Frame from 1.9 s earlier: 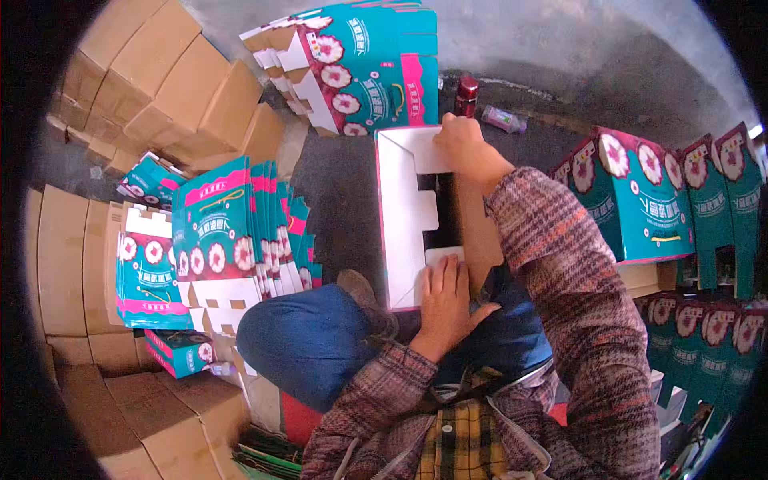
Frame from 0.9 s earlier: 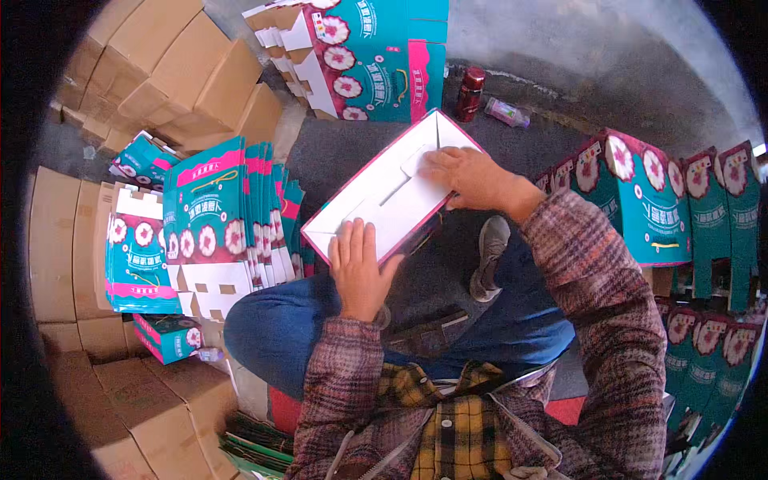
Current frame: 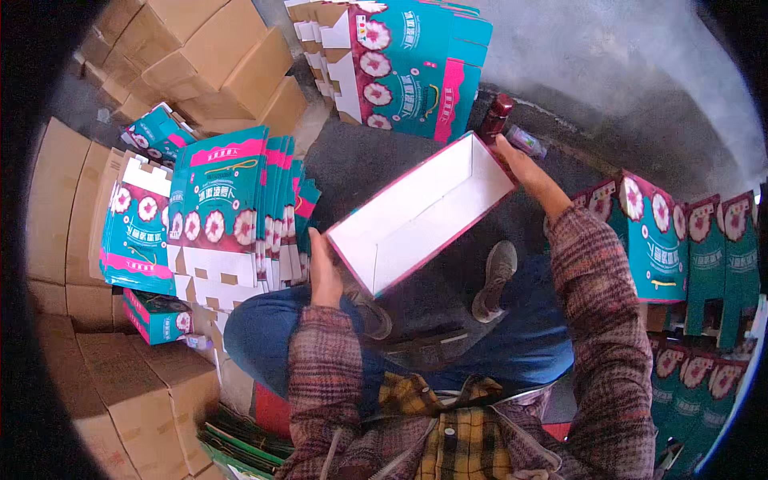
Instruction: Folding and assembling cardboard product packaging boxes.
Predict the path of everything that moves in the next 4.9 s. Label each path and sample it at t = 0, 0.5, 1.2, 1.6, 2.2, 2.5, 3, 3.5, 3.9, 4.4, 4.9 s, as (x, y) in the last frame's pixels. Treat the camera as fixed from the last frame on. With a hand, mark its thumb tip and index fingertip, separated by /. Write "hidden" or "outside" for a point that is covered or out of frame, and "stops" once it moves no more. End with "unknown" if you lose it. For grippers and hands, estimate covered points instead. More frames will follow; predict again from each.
teal and pink cardboard gift box: (420, 216) (431, 257) (406, 179) (426, 212) (420, 224) (415, 225) (422, 227) (431, 227) (416, 224) (414, 219) (654, 179)
left hand: (310, 227)/(333, 223) (345, 269)/(348, 265) (320, 242)/(326, 228) (345, 244)/(348, 236) (355, 244)/(348, 242) (354, 245)/(353, 245) (341, 244)/(346, 236) (380, 259)/(355, 240) (369, 256)/(355, 244) (371, 253)/(363, 247) (564, 268)/(554, 218)
right hand: (497, 135)/(487, 152) (491, 170)/(484, 187) (510, 141)/(487, 150) (506, 168)/(492, 174) (454, 187)/(471, 193) (470, 149)/(473, 167) (478, 202)/(481, 171) (491, 176)/(509, 178) (482, 240)/(478, 201) (464, 203)/(484, 184) (724, 273)/(723, 248)

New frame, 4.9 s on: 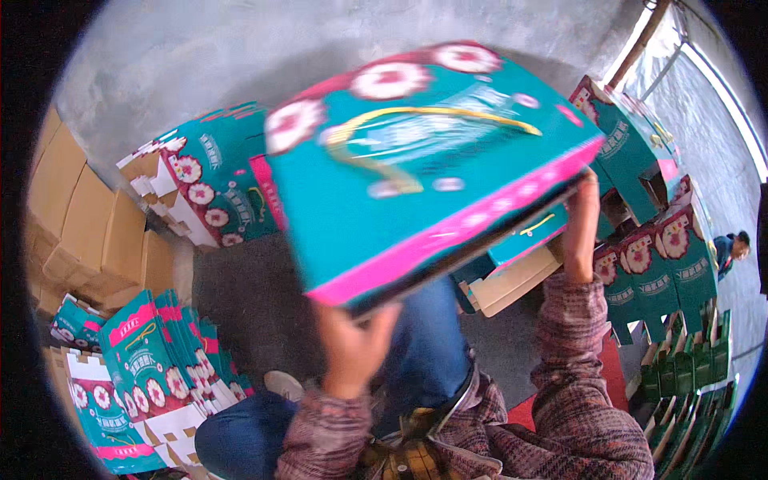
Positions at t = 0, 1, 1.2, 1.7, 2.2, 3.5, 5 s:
teal and pink cardboard gift box: (426, 168) (505, 191) (554, 179) stops
left hand: (384, 301)/(350, 268) (496, 273)/(478, 228) (485, 275)/(474, 237) (425, 353)/(416, 332) (423, 355)/(413, 337) (419, 351)/(412, 340) (263, 374)/(242, 354)
right hand: (578, 180)/(566, 157) (584, 253)/(582, 246) (543, 289)/(540, 288) (414, 323)/(417, 323) (412, 268)/(409, 270) (444, 256)/(435, 256) (457, 318)/(449, 318)

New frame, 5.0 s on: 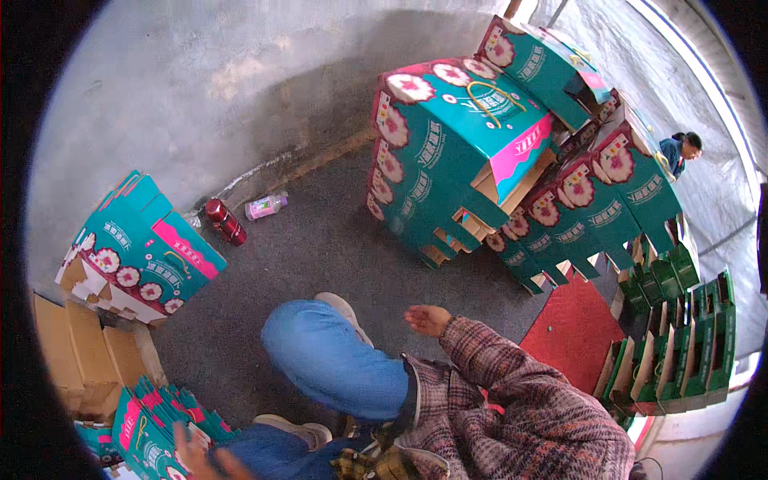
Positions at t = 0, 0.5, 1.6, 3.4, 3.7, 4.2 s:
teal and pink cardboard gift box: (146, 442) (146, 442) (146, 442) (146, 442) (168, 477) outside
left hand: (222, 446)/(198, 433) (205, 462)/(197, 456) (200, 424)/(191, 438) (228, 470)/(226, 462) (208, 476)/(204, 467) outside/(185, 476)
right hand: (411, 302)/(405, 304) (365, 308)/(356, 300) (570, 114)/(572, 116) (329, 313)/(302, 301) (307, 329)/(283, 326) (312, 333)/(288, 326)

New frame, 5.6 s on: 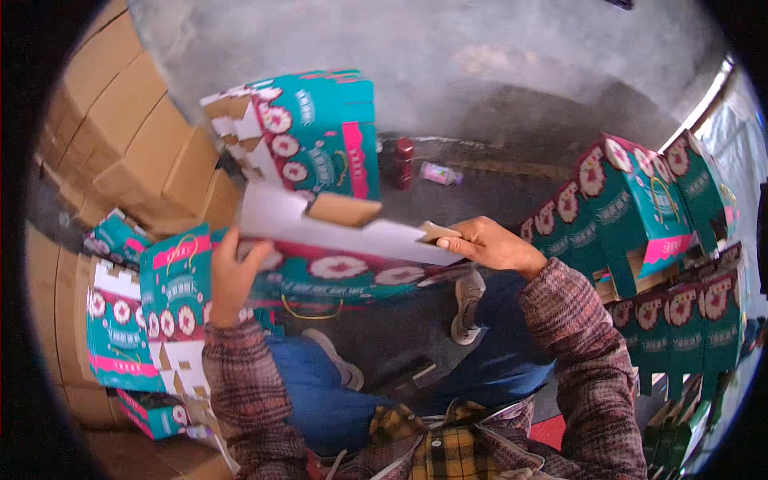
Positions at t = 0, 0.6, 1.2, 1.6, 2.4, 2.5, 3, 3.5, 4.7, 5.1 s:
teal and pink cardboard gift box: (348, 246) (368, 278) (385, 249) (380, 255) (382, 252) (381, 255) (393, 257) (391, 264) (357, 255) (374, 275)
left hand: (264, 243)/(255, 223) (398, 309)/(360, 265) (351, 319)/(352, 282) (370, 333)/(363, 290) (381, 339)/(368, 300) (380, 339)/(367, 303) (391, 328)/(384, 308) (394, 337)/(393, 313) (331, 299)/(308, 281) (280, 290)/(305, 285)
right hand: (441, 241)/(437, 238) (385, 265)/(382, 272) (412, 196)/(416, 201) (404, 199)/(409, 193) (392, 179)/(386, 155) (394, 178)/(393, 163) (409, 191)/(411, 178) (438, 210)/(424, 206) (397, 238)/(395, 222) (428, 184)/(426, 208)

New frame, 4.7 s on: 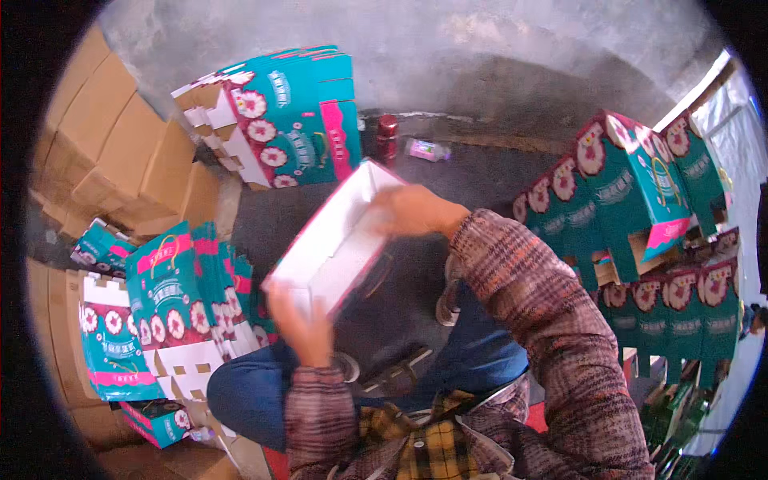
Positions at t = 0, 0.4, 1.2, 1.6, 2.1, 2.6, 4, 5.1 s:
teal and pink cardboard gift box: (340, 246) (357, 265) (353, 250) (375, 263) (373, 268) (377, 270) (373, 271) (675, 181)
left hand: (315, 294)/(289, 277) (262, 286)/(288, 277) (275, 304)/(280, 289) (295, 285)/(293, 278) (324, 294)/(314, 289) (302, 296)/(305, 296) (320, 299)/(322, 298) (644, 257)/(657, 195)
right hand: (382, 223)/(379, 205) (414, 162)/(413, 187) (416, 182)/(406, 199) (414, 218)/(426, 223) (397, 212)/(409, 217) (428, 238)/(421, 199) (415, 245)/(424, 222) (709, 253)/(730, 239)

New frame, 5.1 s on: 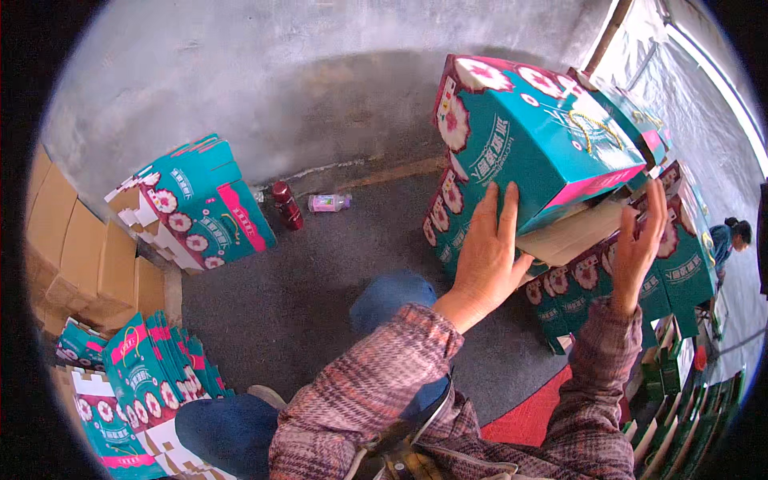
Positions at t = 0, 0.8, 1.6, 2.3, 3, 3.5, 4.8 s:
teal and pink cardboard gift box: (540, 150) (554, 136) (528, 130) stops
teal and pink cardboard gift box: (144, 394) (144, 394) (144, 394) (144, 394) (148, 409) (117, 386) (255, 321)
left hand: (522, 249)/(504, 180) (207, 401)/(180, 380) (204, 416)/(183, 404) (193, 422)/(196, 416) (163, 424)/(167, 415) (153, 430)/(146, 430) (264, 343)/(216, 306)
right hand: (618, 209)/(644, 180) (567, 162)/(587, 123) (556, 162)/(597, 147) (518, 153)/(548, 128) (312, 281)/(294, 263) (321, 295)/(305, 277) (237, 286)/(248, 304)

